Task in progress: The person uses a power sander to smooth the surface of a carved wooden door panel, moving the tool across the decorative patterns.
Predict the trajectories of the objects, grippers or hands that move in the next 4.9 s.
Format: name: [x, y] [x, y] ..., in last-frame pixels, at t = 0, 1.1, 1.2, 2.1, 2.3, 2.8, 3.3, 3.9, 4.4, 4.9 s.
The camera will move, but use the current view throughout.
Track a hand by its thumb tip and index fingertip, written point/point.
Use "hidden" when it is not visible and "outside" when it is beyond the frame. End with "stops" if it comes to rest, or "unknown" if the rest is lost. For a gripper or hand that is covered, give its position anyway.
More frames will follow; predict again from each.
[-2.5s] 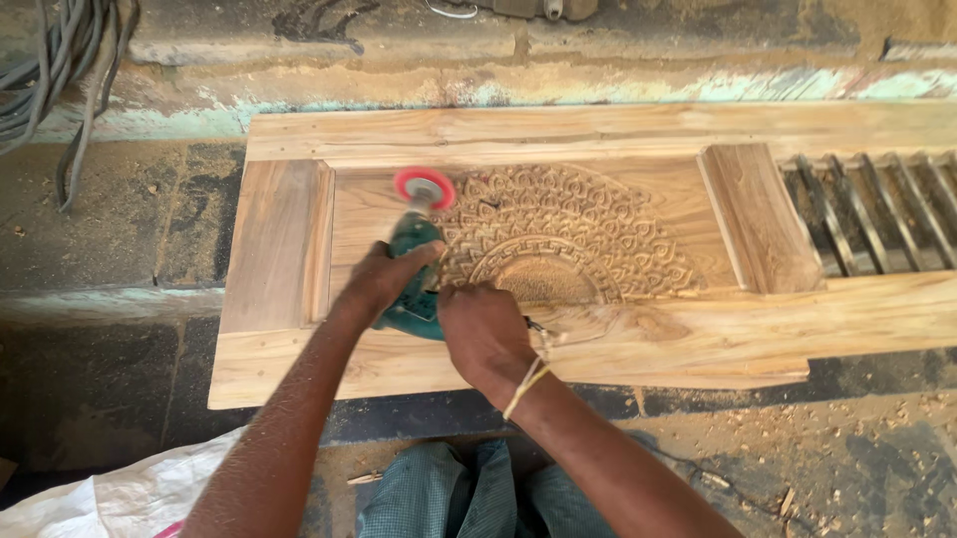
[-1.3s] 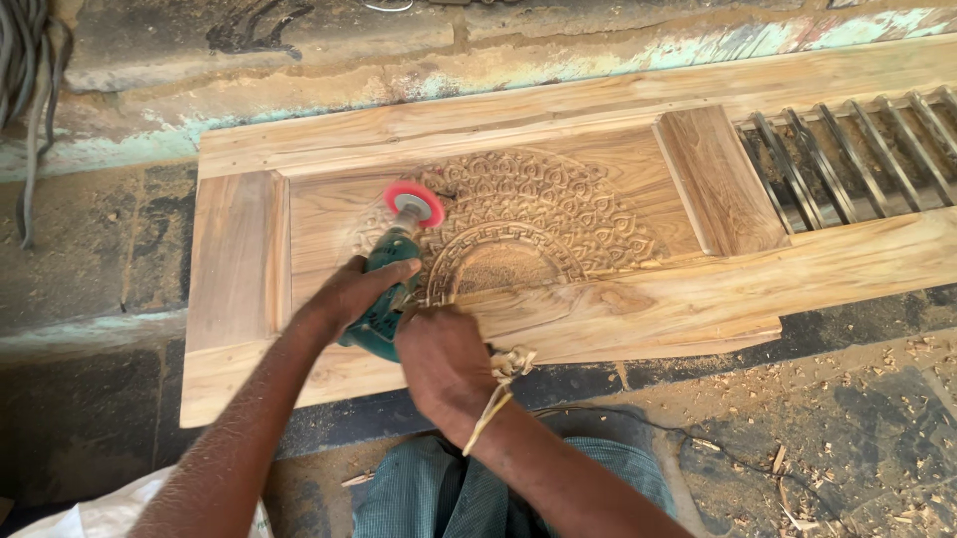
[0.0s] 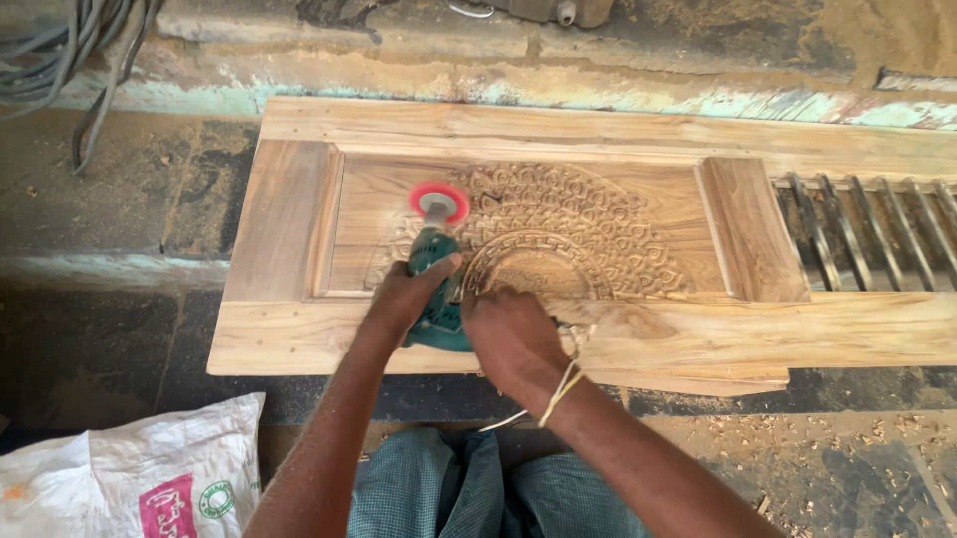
teal corded drill with red sanding wheel: [434, 278] [434, 281] [442, 270] [536, 193] [532, 186] [535, 180] [571, 211] [481, 288] [455, 299] [450, 306]
left hand: [453, 262]/[438, 273] [448, 258]/[428, 274] [450, 246]/[434, 270] [532, 146]/[506, 195] [524, 142]/[503, 189] [526, 128]/[511, 155] [576, 146]/[565, 192] [506, 279]/[482, 285] [474, 293]/[451, 290] [465, 295]/[452, 300]
right hand: [489, 335]/[485, 324] [481, 340]/[479, 329] [502, 334]/[490, 315] [564, 200]/[560, 223] [562, 197]/[560, 221] [572, 177]/[581, 196] [579, 253]/[581, 263] [538, 356]/[523, 318] [507, 354]/[498, 321] [488, 363]/[486, 340]

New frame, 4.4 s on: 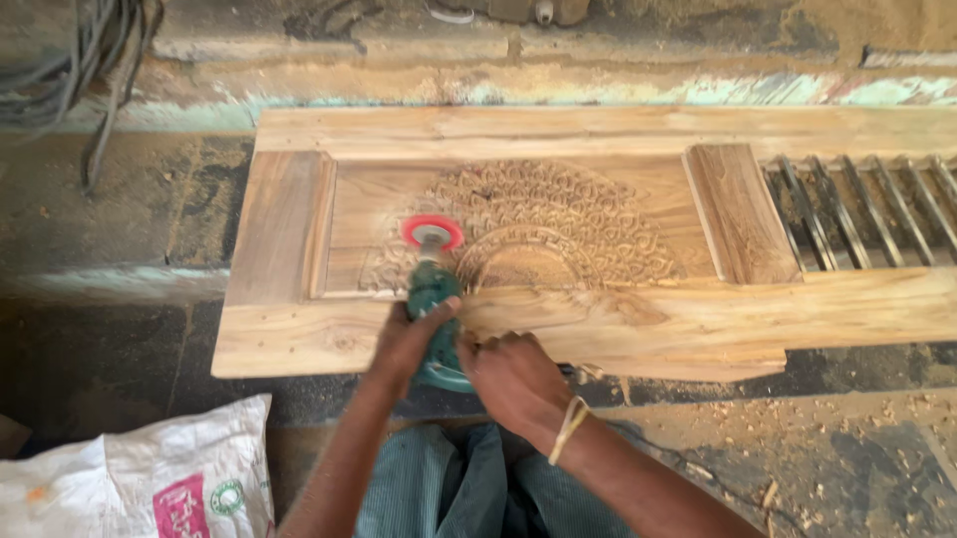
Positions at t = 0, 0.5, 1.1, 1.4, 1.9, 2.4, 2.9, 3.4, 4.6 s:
teal corded drill with red sanding wheel: [434, 311] [429, 318] [425, 355] [409, 353] [488, 369] [373, 320] [484, 251] [404, 234] [389, 239]
left hand: [452, 304]/[432, 303] [442, 306]/[434, 313] [440, 345]/[423, 349] [421, 345]/[405, 350] [505, 360]/[482, 357] [394, 313]/[372, 319] [505, 249]/[491, 252] [423, 225]/[398, 238] [409, 227]/[387, 244]
right hand: [487, 362]/[476, 330] [466, 371]/[464, 349] [469, 419]/[467, 390] [460, 413]/[453, 381] [541, 441]/[530, 404] [429, 377]/[423, 349] [518, 314]/[510, 287] [458, 284]/[440, 262] [446, 278]/[427, 258]

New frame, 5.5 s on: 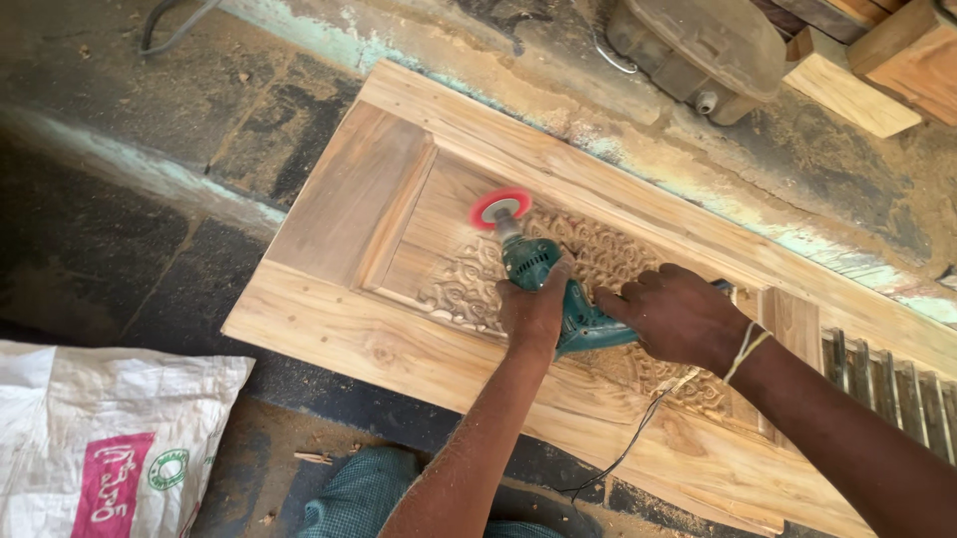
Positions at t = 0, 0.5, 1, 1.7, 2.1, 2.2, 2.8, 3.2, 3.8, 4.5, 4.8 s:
teal corded drill with red sanding wheel: [550, 287] [542, 294] [593, 224] [626, 235] [536, 271] [518, 265] [504, 261] [499, 267] [517, 280] [516, 302] [522, 311]
left hand: [570, 261]/[521, 280] [562, 267]/[541, 279] [621, 183]/[591, 201] [655, 191]/[604, 229] [570, 241]/[543, 252] [549, 250]/[509, 260] [532, 244]/[495, 253] [536, 254]/[491, 251] [556, 271]/[513, 274] [539, 273]/[512, 291] [548, 287]/[512, 286]
right hand: [639, 319]/[601, 292] [608, 343]/[586, 319] [644, 245]/[605, 273] [667, 255]/[628, 284] [549, 341]/[565, 315] [541, 342]/[552, 307] [531, 336]/[532, 308] [509, 339]/[521, 311] [509, 351]/[529, 323] [520, 366]/[525, 358] [559, 382]/[559, 357]

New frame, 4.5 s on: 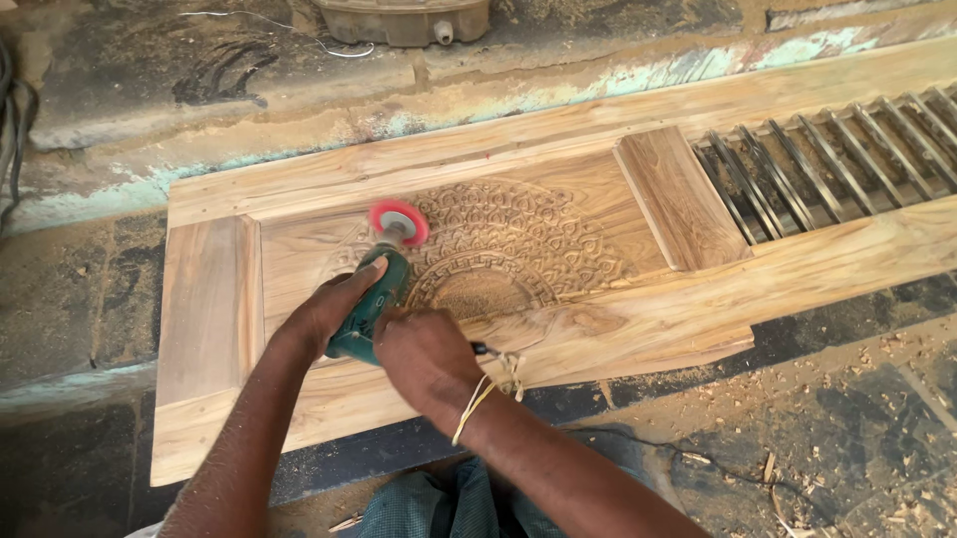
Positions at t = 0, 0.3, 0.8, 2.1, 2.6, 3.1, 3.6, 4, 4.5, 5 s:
teal corded drill with red sanding wheel: [374, 296] [390, 299] [423, 282] [396, 294] [376, 293] [371, 302] [368, 322] [401, 345] [409, 342] [528, 301]
left hand: [378, 260]/[386, 287] [394, 266]/[388, 281] [419, 256]/[410, 271] [392, 266]/[393, 280] [375, 260]/[393, 284] [366, 269]/[366, 282] [363, 289]/[373, 301] [385, 319]/[395, 323] [404, 316]/[404, 317] [524, 272]/[521, 283]
right hand: [399, 346]/[401, 336] [449, 337]/[441, 316] [502, 299]/[465, 282] [451, 342]/[441, 323] [414, 333]/[416, 332] [419, 346]/[416, 323] [411, 373]/[408, 346] [445, 408]/[446, 400] [473, 394]/[465, 369] [596, 357]/[571, 322]

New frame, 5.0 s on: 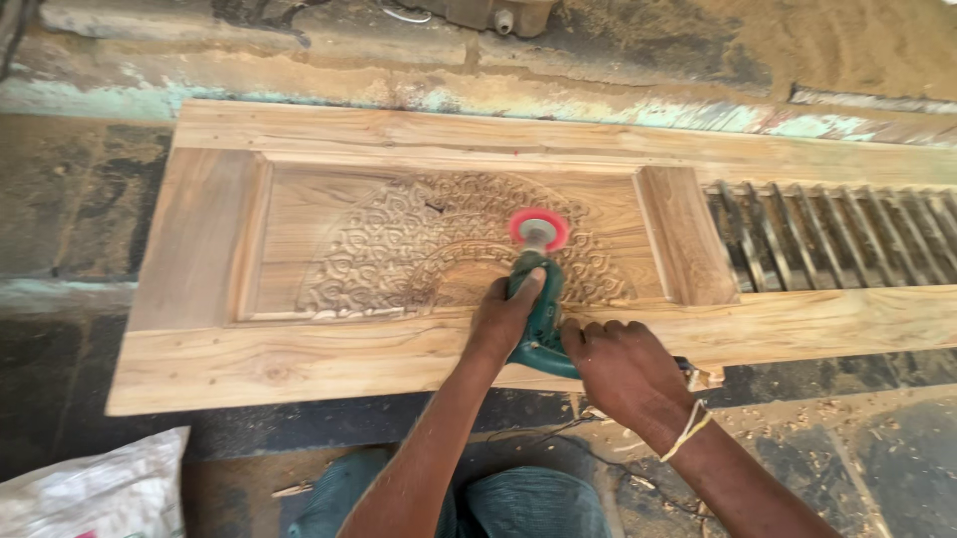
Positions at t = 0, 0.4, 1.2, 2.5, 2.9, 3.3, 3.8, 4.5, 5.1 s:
teal corded drill with red sanding wheel: [537, 302] [456, 289] [439, 281] [410, 275] [543, 247] stops
left hand: [538, 273]/[527, 284] [448, 267]/[435, 279] [488, 258]/[473, 253] [444, 279]/[409, 294] [552, 188]/[539, 223] [581, 200]/[550, 238] [565, 203]/[534, 236] [558, 198]/[530, 231] [569, 193]/[539, 233]
right hand: [596, 365]/[578, 328] [524, 302]/[514, 294] [485, 312]/[480, 302] [423, 341]/[425, 333] [570, 268]/[544, 288] [580, 272]/[543, 296] [570, 275]/[533, 299] stops

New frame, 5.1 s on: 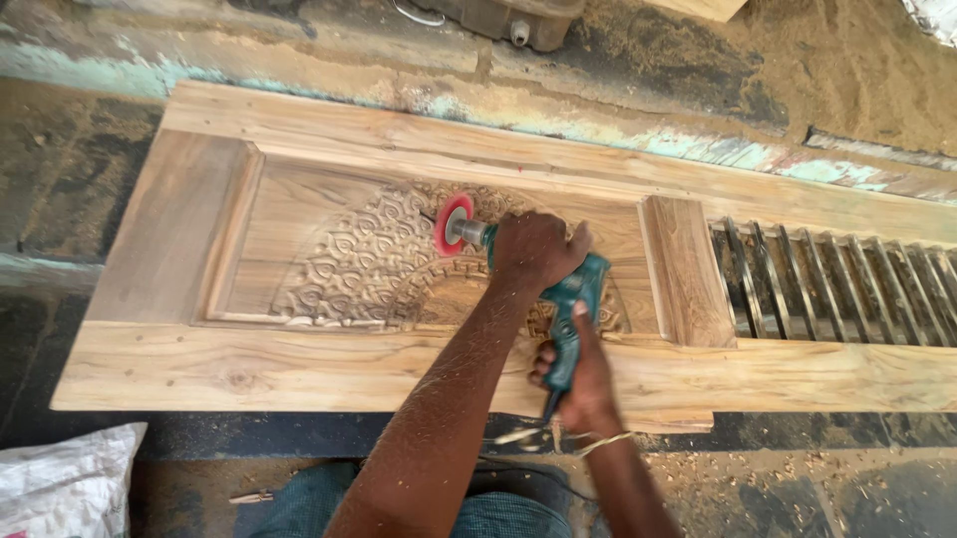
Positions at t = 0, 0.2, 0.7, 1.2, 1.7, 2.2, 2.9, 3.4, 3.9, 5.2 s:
teal corded drill with red sanding wheel: [565, 276] [574, 292] [538, 308] [450, 314] [547, 344] [438, 356] [528, 378] [476, 390] [447, 410] [474, 393]
left hand: [593, 221]/[555, 257] [609, 246]/[566, 278] [556, 285]/[541, 273] [485, 300]/[444, 296] [582, 339]/[533, 321] [467, 331]/[414, 331] [555, 369]/[505, 346] [507, 373]/[452, 365] [473, 396]/[433, 396] [494, 363]/[467, 366]
right hand: [581, 305]/[546, 330] [586, 329]/[546, 343] [556, 375]/[572, 332] [497, 378]/[492, 351] [575, 433]/[577, 402] [504, 425]/[484, 388] [565, 488]/[561, 420] [541, 488]/[522, 431] [519, 481]/[494, 442] [561, 439]/[520, 405]

